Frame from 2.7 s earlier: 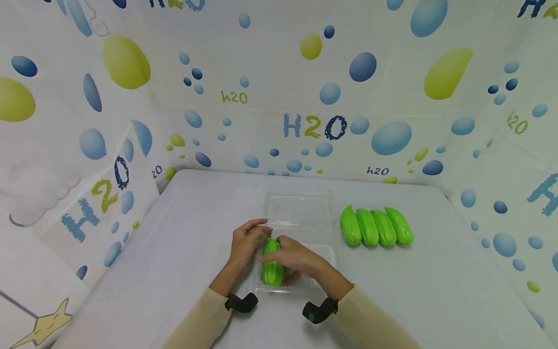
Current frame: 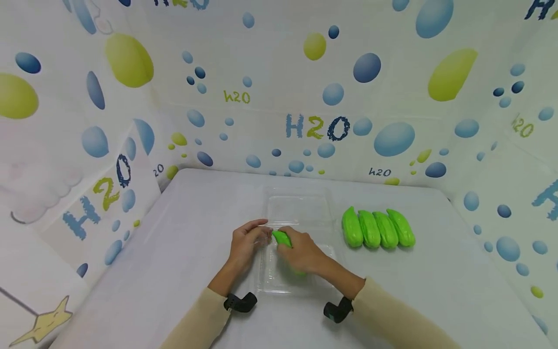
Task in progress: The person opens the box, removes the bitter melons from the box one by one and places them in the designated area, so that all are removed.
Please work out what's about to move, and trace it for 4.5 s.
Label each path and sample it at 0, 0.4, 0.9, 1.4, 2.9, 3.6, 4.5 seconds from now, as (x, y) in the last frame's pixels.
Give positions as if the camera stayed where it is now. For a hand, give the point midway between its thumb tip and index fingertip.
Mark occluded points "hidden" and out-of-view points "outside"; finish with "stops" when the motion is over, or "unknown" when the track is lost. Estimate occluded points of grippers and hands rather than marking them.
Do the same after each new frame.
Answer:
green bitter melon: (290, 251) (301, 238) (311, 230) (328, 217) (395, 198) (417, 209) (422, 219)
right hand: (272, 238) (283, 226) (293, 219) (307, 206) (381, 185) (408, 195) (412, 203)

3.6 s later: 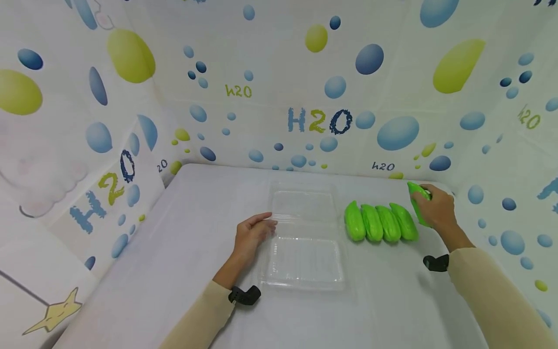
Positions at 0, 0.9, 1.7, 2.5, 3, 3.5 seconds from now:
green bitter melon: (420, 203) (424, 213) (420, 219) stops
right hand: (411, 189) (415, 197) (412, 205) (413, 206) (415, 207) (418, 208)

